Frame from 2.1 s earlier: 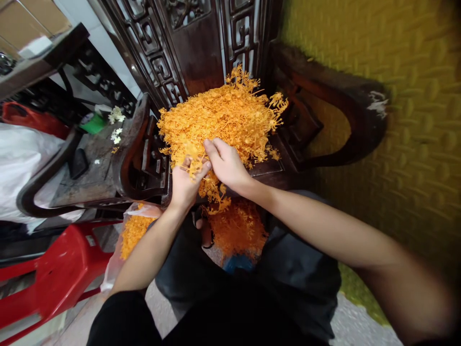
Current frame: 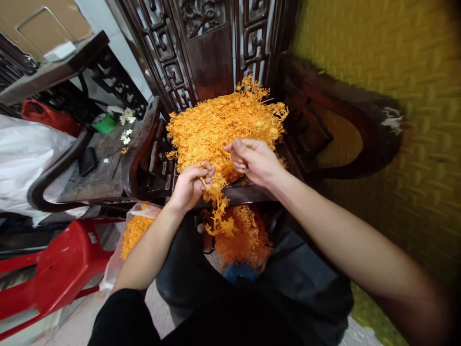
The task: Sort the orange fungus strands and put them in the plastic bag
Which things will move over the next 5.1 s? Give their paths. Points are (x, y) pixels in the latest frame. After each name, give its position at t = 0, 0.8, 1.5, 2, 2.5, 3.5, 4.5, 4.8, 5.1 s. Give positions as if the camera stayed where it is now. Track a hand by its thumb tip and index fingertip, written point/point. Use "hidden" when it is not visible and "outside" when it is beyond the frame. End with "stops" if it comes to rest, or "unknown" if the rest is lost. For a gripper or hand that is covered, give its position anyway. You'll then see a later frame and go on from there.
branching orange fungus strand: (217, 207) (208, 221) (200, 216) (216, 213) (218, 219) (202, 225) (197, 229) (209, 218) (217, 211)
left hand: (209, 173)/(210, 171) (228, 175)/(214, 200) (216, 178)/(203, 200) (237, 202)/(219, 211) (239, 202)/(219, 212) (204, 163)/(195, 196) (212, 182)/(199, 208) (225, 179)/(214, 200) (230, 184)/(221, 197)
right hand: (233, 137)/(226, 149) (234, 117)/(227, 139) (228, 145)/(224, 146) (248, 196)/(226, 171) (241, 178)/(246, 183) (216, 175)/(208, 166) (245, 136)/(245, 145) (247, 148)/(236, 134) (227, 170)/(223, 167)

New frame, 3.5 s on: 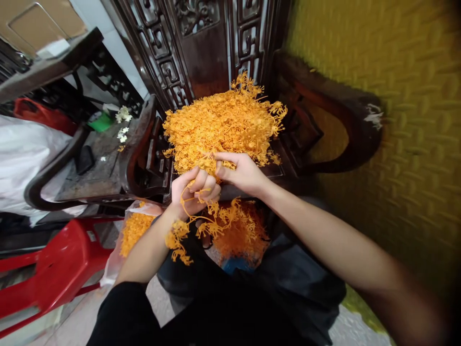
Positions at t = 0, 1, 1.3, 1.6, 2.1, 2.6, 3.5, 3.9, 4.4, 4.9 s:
branching orange fungus strand: (198, 217) (193, 221) (205, 211) (213, 205) (224, 205) (229, 202) (218, 182) (227, 191) (217, 185) (199, 190)
left hand: (199, 158)/(191, 191) (207, 176)/(195, 201) (220, 174)/(209, 194) (225, 179)/(217, 192) (239, 191)/(227, 201) (242, 180)/(227, 197) (223, 174)/(215, 161) (221, 171)/(205, 170) (217, 166)/(200, 168) (179, 161)/(168, 168)
right hand: (211, 170)/(203, 161) (239, 132)/(239, 142) (241, 144)/(230, 131) (221, 165)/(218, 162) (226, 170)/(227, 173) (237, 138)/(248, 156) (236, 152)/(241, 157) (221, 174)/(216, 163) (256, 119)/(258, 137) (243, 140)/(244, 142)

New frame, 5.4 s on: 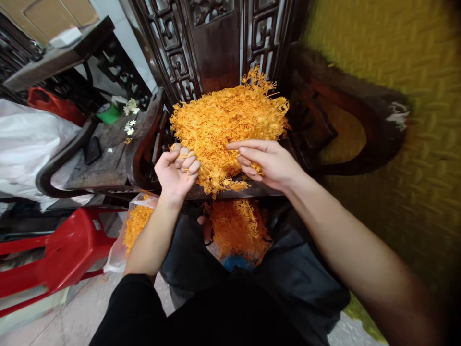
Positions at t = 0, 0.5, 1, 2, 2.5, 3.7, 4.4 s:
branching orange fungus strand: (215, 180) (208, 172) (213, 183) (225, 186) (212, 188) (199, 196) (211, 188)
handful of small orange fungus tips: (255, 168) hidden hidden hidden hidden (268, 148) (258, 163)
left hand: (181, 151)/(173, 160) (182, 152)/(181, 161) (219, 172)/(219, 172) (227, 171)/(227, 183) (215, 156)/(211, 163) (204, 159)/(193, 165) (214, 177)/(215, 176)
right hand: (236, 151)/(228, 150) (225, 157)/(218, 157) (219, 177)/(217, 183) (219, 163)/(226, 172) (220, 164)/(235, 174) (261, 121)/(267, 138) (247, 155)/(239, 148)

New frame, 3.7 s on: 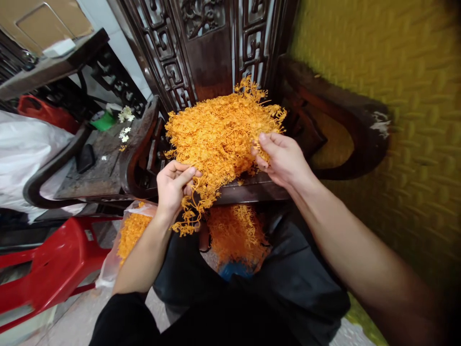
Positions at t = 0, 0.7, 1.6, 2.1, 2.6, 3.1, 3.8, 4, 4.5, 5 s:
branching orange fungus strand: (194, 204) (207, 195) (194, 204) (189, 205) (195, 207) (187, 235) (207, 196) (208, 196) (211, 206) (221, 201)
handful of small orange fungus tips: (262, 154) (253, 168) (231, 186) (228, 180) (242, 180) (261, 151) (224, 177) (223, 178) (227, 179) (232, 181)
left hand: (198, 166)/(188, 172) (209, 184)/(210, 183) (197, 192)/(194, 189) (202, 187)/(196, 191) (203, 198)/(203, 199) (205, 202)/(201, 205) (212, 180)/(207, 171) (208, 172)/(208, 172) (202, 170)/(200, 177) (214, 189)/(213, 176)
right hand: (254, 128)/(260, 144) (241, 161)/(233, 154) (217, 169)/(201, 178) (213, 158)/(219, 166) (222, 165)/(223, 164) (248, 126)/(259, 141) (205, 185)/(205, 176) (207, 180)/(208, 179) (206, 183)/(213, 187) (209, 181)/(217, 187)

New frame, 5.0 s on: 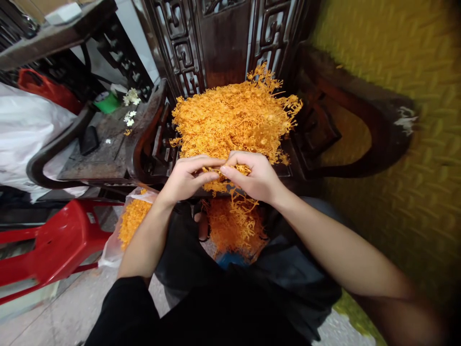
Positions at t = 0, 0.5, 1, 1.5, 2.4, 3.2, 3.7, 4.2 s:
branching orange fungus strand: (230, 190) (182, 175) (213, 182) (216, 176) (237, 195) (207, 164) (217, 171) (210, 170)
handful of small orange fungus tips: (243, 170) (280, 154) (240, 169) (236, 167) (244, 176) (264, 163) (239, 180) (235, 181)
left hand: (223, 178)/(223, 165) (158, 135)/(155, 141) (195, 141)/(190, 149) (198, 147)/(195, 146) (228, 189)/(228, 187) (208, 148)/(202, 164) (216, 151)/(206, 165) (206, 145)/(202, 155)
right hand: (220, 169)/(226, 177) (270, 128)/(268, 126) (219, 172)/(213, 161) (221, 169)/(220, 174) (226, 190)/(225, 194) (253, 134)/(242, 146) (219, 153)/(224, 171) (212, 164)/(224, 177)

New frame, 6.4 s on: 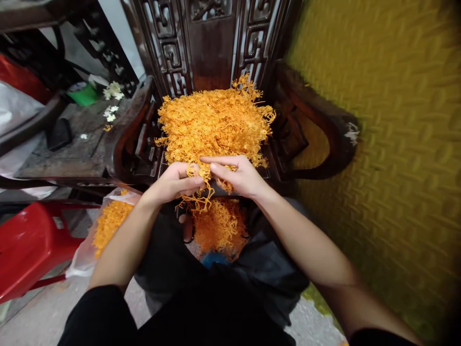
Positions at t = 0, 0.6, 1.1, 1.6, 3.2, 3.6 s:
branching orange fungus strand: (201, 187) (198, 205) (224, 200) hidden hidden hidden
handful of small orange fungus tips: (225, 183) (227, 183) (241, 163) (253, 146) hidden (45, 214)
left hand: (204, 181)/(198, 188) (207, 188)/(201, 199) (214, 155)/(208, 173) (196, 151)/(198, 148) (226, 158)/(219, 161) (44, 196)/(69, 200)
right hand: (209, 167)/(200, 160) (210, 185)/(204, 185) (224, 146)/(218, 142) (256, 119)/(248, 126) (230, 140)/(186, 164) (239, 139)/(194, 180)

